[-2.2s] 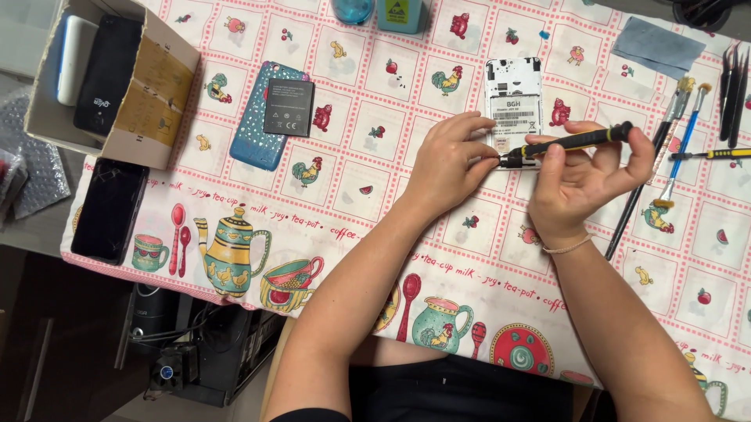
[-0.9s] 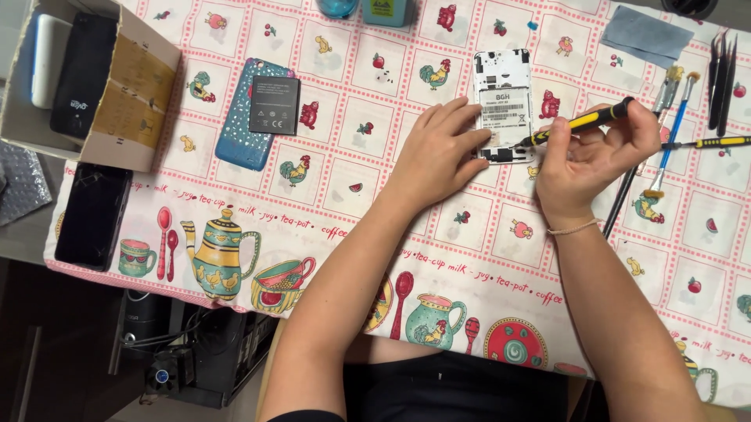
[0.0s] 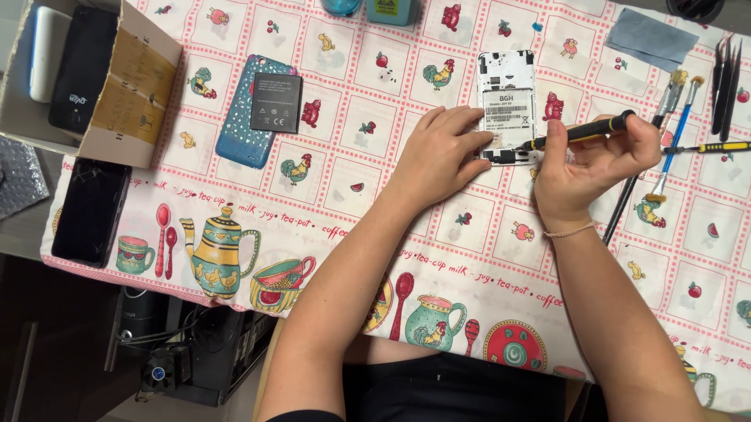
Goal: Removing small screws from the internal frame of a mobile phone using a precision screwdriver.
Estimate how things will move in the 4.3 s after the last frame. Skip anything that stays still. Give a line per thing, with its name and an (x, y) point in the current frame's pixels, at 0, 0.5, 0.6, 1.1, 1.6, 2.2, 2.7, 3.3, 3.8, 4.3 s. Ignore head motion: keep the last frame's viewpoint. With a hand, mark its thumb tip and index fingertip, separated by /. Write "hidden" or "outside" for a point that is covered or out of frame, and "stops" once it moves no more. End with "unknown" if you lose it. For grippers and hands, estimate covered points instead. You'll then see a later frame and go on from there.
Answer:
black and yellow precision screwdriver: (576, 132) (573, 119) (567, 116) (572, 122) (558, 133) (556, 121) (541, 134) (539, 145) stops
left hand: (489, 165)/(490, 137) (489, 164)/(492, 138) (487, 165)/(490, 139) (489, 165)/(490, 138) (487, 164)/(493, 138) (483, 161)/(506, 133) (503, 164)/(508, 146) stops
right hand: (561, 122)/(627, 124) (557, 119)/(627, 100) (555, 117)/(616, 91) (568, 120)/(625, 108) (538, 134)/(597, 127) (563, 124)/(601, 107) (545, 136)/(577, 118) (548, 147)/(585, 133) (538, 149)/(580, 139) (540, 143)/(583, 135)

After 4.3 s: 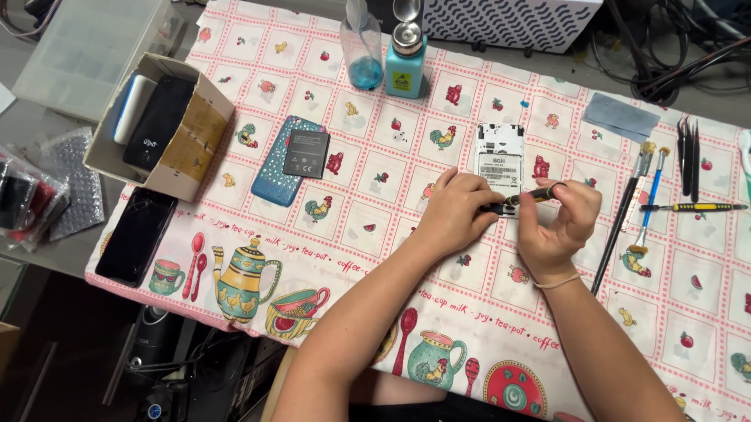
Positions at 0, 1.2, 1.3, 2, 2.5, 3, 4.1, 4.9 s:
black and yellow precision screwdriver: (532, 196) (532, 198) (534, 195) (533, 193) (475, 261) stops
left hand: (495, 217)/(499, 199) (495, 218)/(501, 202) (496, 218)/(501, 201) (495, 218)/(502, 202) (497, 219)/(501, 202) (499, 219)/(497, 191) (501, 199)/(493, 197) (498, 201)/(489, 199)
right hand: (527, 193)/(561, 187) (534, 198)/(564, 191) (533, 192)/(567, 188) (529, 193)/(563, 179) (520, 195)/(512, 194) (533, 189)/(526, 184) (542, 188)/(523, 188) (538, 187)/(520, 189)

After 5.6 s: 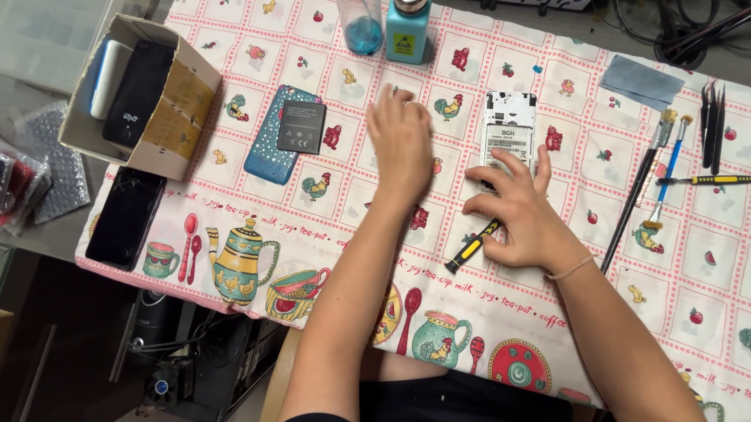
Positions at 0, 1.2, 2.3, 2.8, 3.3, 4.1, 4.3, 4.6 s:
black and yellow precision screwdriver: (479, 240) (588, 164) (565, 174) (571, 168) (558, 185) (559, 188) (555, 182) (565, 178)
left hand: (428, 122)/(423, 119) (416, 105)/(406, 75) (509, 195)/(513, 178) (508, 194)/(515, 176) stops
right hand: (486, 241)/(468, 212) (568, 163)/(633, 143) (568, 172)/(605, 151) (586, 170)/(613, 145) (575, 188)/(598, 177) (552, 193)/(593, 191) (574, 189)/(596, 177) (570, 185)/(622, 169)

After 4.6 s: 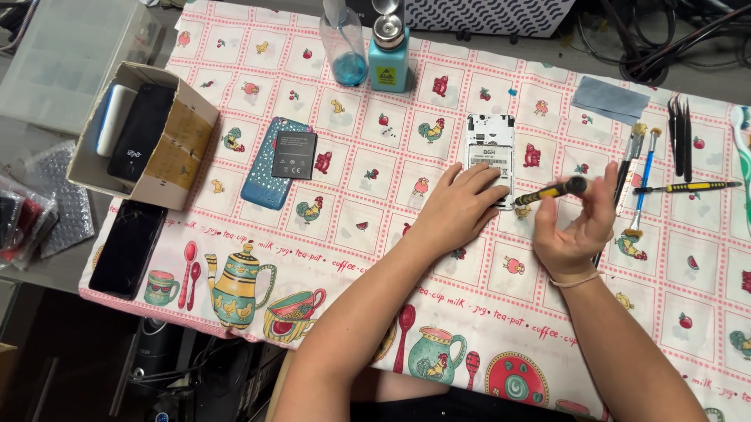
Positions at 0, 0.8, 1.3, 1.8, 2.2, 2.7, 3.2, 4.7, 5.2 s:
black and yellow precision screwdriver: (547, 192) (556, 197) (557, 194) (559, 195) (557, 192) (553, 190) (556, 197) (566, 184) (566, 192)
right hand: (552, 198)/(597, 182) (559, 193)/(594, 195) (574, 200)/(602, 184) (555, 192)/(600, 187) (554, 189)/(597, 187) (561, 195)/(592, 178) (568, 200)/(596, 188) (561, 192)/(616, 172) (559, 192)/(612, 182)

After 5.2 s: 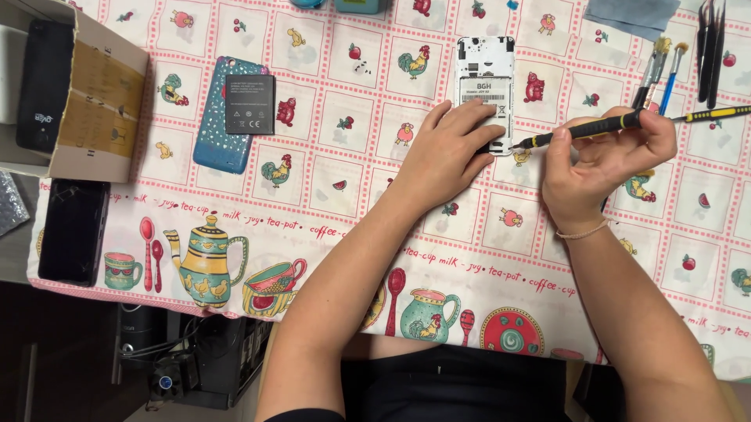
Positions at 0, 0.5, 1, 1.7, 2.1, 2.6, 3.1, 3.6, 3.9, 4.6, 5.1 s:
black and yellow precision screwdriver: (577, 131) (573, 133) (566, 136) (565, 128) (564, 133) (565, 128) (563, 137) (563, 132) (570, 129) (563, 131) (558, 144)
left hand: (491, 157)/(500, 134) (491, 157)/(501, 133) (490, 158)/(501, 136) (490, 158)/(500, 138) (489, 158)/(501, 137) (496, 153)/(495, 151) (492, 164)/(493, 151) (499, 168)/(495, 152) stops
right hand: (568, 130)/(636, 116) (560, 132)/(630, 125) (554, 134)/(615, 128) (585, 134)/(624, 108) (567, 145)/(617, 118) (561, 140)/(618, 109) (543, 136)/(616, 122) (541, 135)/(624, 102) (560, 136)/(642, 104) (545, 133)/(616, 109) (581, 158)/(609, 140)

